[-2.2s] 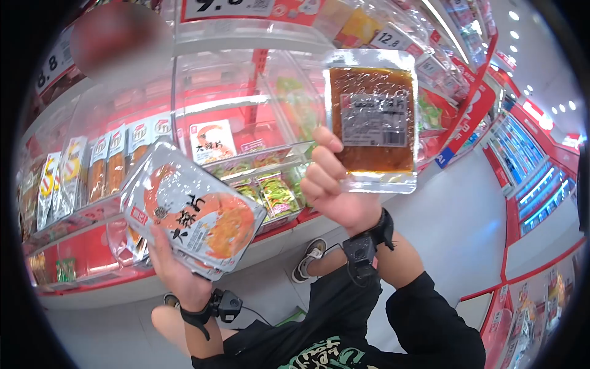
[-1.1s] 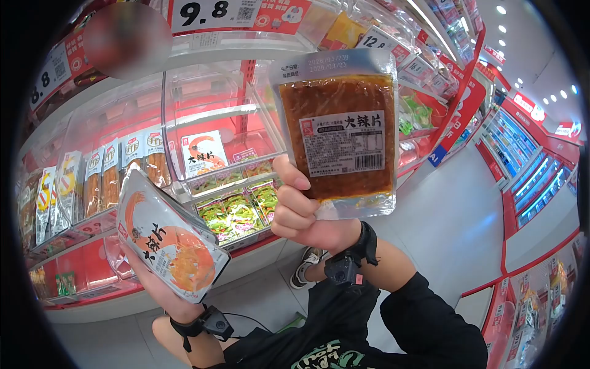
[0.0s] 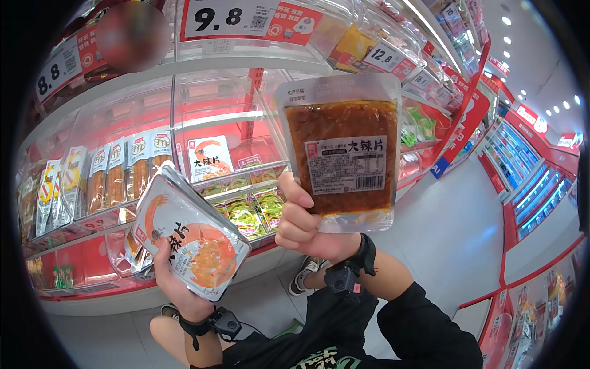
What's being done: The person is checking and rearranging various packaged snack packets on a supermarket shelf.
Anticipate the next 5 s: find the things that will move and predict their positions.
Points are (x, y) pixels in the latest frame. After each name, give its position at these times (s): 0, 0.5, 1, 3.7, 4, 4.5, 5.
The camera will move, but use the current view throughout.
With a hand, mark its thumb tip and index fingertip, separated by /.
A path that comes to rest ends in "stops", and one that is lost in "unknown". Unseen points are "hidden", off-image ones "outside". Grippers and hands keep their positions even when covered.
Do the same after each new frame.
stack of silver spicy snack packets: (190, 234) (189, 235) (186, 235) (176, 225) stops
silver and orange spicy snack packet: (343, 154) (341, 157) (342, 158) (340, 160) (338, 161) (334, 162) (330, 162)
left hand: (161, 240)/(169, 222) (161, 242)/(168, 222) (156, 240)/(166, 224) (152, 232)/(160, 215) stops

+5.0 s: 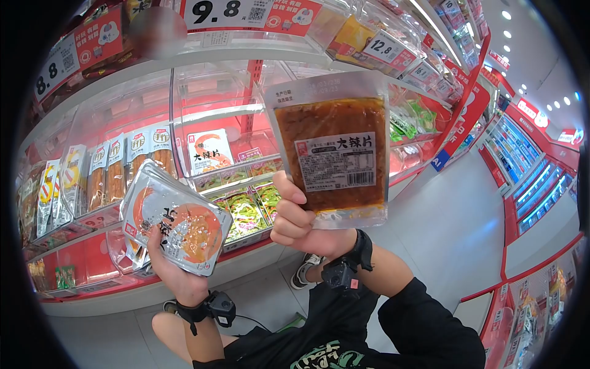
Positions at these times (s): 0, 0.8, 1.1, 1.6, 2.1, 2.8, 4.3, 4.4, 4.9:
stack of silver spicy snack packets: (176, 219) (176, 219) (177, 219) (176, 219) (176, 220) hidden (155, 230) (159, 227) (180, 221)
silver and orange spicy snack packet: (331, 151) (324, 154) (323, 155) (252, 128) (263, 132) (258, 139) (254, 137) stops
right hand: (314, 164)/(304, 198) (306, 168)/(298, 199) (307, 168)/(297, 199) (282, 124)/(274, 124) (274, 133)/(278, 129) (252, 148)/(268, 154) (223, 155)/(234, 151) (220, 160)/(236, 159) (216, 174)/(224, 169)

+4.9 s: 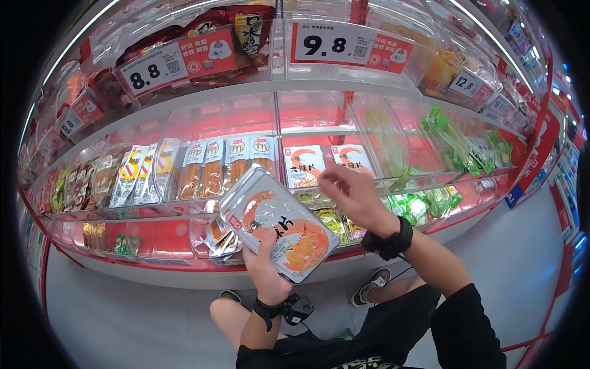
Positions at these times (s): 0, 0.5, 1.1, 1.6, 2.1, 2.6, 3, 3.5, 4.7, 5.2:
stack of silver spicy snack packets: (278, 224) (266, 230) (267, 225) (268, 224) (265, 225) (260, 226) (258, 223) (281, 226) (267, 221) (277, 222)
silver and orange spicy snack packet: hidden (301, 188) (306, 166) (305, 166) (305, 166) (305, 166) hidden hidden hidden hidden
silver and orange spicy snack packet: hidden hidden hidden hidden (279, 222) (355, 131) (319, 156) (306, 166) stops
left hand: (267, 231)/(259, 218) (265, 230)/(254, 216) (256, 231)/(246, 216) (257, 231)/(247, 216) (263, 231)/(253, 214) (249, 234)/(238, 217) (246, 232)/(237, 215) (281, 233)/(269, 214) (266, 233)/(251, 214) (285, 234)/(268, 216)
right hand: (319, 191)/(325, 186) (324, 187)/(330, 177) (321, 175)/(332, 171) (307, 200)/(310, 198) (300, 229)/(307, 208) (374, 140)/(369, 133) (338, 156)/(338, 151) (329, 181)/(327, 174) (366, 160)/(363, 147) (311, 231)/(312, 212)

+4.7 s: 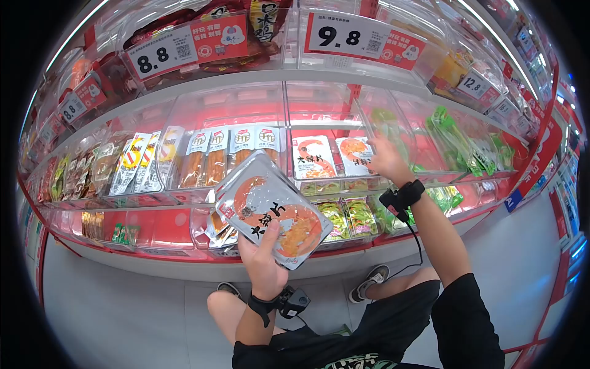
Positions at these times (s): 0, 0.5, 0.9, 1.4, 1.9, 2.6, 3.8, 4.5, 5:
stack of silver spicy snack packets: (273, 211) (283, 213) (279, 209) (272, 207) (255, 210) hidden hidden hidden hidden
silver and orange spicy snack packet: hidden (287, 208) (331, 154) (313, 157) (313, 157) (313, 157) (313, 157) hidden hidden
silver and orange spicy snack packet: hidden hidden hidden hidden (295, 203) (351, 156) hidden hidden hidden
silver and orange spicy snack packet: hidden hidden hidden hidden hidden (262, 206) (346, 131) (332, 151) (332, 151)
silver and orange spicy snack packet: hidden hidden hidden hidden hidden hidden hidden (242, 210) (270, 214)
left hand: (272, 224)/(256, 204) (291, 225)/(273, 206) (282, 224)/(263, 203) (271, 224)/(254, 203) (282, 231)/(262, 207) (273, 229)/(253, 204) (290, 228)/(290, 222) (250, 222)/(237, 209) (261, 229)/(259, 216)
right hand: (372, 155)/(369, 142) (317, 223)/(319, 204) (352, 164)/(353, 160) (336, 165)/(344, 169) (327, 200)/(328, 184) (355, 157)/(358, 138) (362, 137)/(359, 133) (336, 162)/(341, 156) (359, 150)/(352, 153)

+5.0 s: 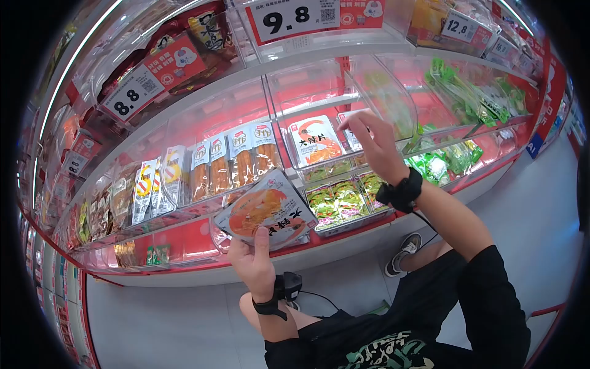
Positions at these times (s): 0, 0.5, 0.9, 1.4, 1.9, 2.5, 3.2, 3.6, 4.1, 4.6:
silver and orange spicy snack packet: (265, 213) (311, 165) (342, 114) (358, 125) (360, 126) stops
silver and orange spicy snack packet: hidden hidden hidden hidden (247, 225) (254, 225) (321, 133) (311, 139) stops
left hand: (262, 228)/(259, 216) (273, 220)/(276, 211) (259, 222)/(244, 213) (256, 221)/(244, 220) (251, 226)/(246, 230) (229, 243)/(230, 237) (276, 230)/(246, 213) (259, 228)/(253, 220) (238, 226)/(240, 210) (212, 237)/(209, 225)
right hand: (347, 127)/(342, 131) (337, 149)/(326, 138) (366, 100)/(353, 94) (353, 150)/(349, 146) (346, 145)/(359, 147) (316, 176)/(319, 179) (335, 124)/(341, 120) (326, 144)/(333, 137) (328, 137)/(336, 135) (305, 226)/(294, 187)

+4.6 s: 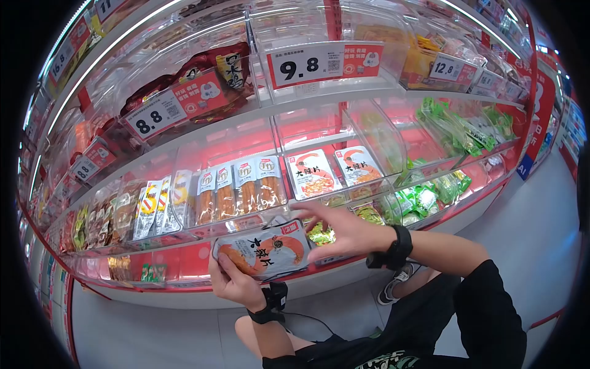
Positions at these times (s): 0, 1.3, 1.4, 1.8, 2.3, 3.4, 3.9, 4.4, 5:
second stack of silver spicy snack packets: (262, 253) (232, 213) (238, 212) (240, 212) (250, 210) (282, 235) (285, 242) (277, 220) (302, 251)
silver and orange spicy snack packet: hidden (336, 148) (331, 153) (318, 170) (310, 170) stops
silver and orange spicy snack packet: hidden hidden hidden hidden hidden (308, 221) (305, 187) (285, 213) hidden
left hand: (221, 256)/(219, 245) (242, 247)/(231, 235) (246, 245)/(234, 233) (247, 244)/(236, 232) (258, 244)/(247, 233) (286, 248)/(281, 236) (295, 249)/(291, 241) (273, 253)/(266, 243) (264, 250)/(272, 246)
right hand: (308, 248)/(298, 215) (354, 141)/(357, 131) (346, 147)/(350, 131) (330, 183)/(329, 161) (314, 180)/(317, 180) (312, 207)/(294, 189) (321, 176)/(323, 173) (314, 209)/(326, 190) (323, 250)/(304, 214)

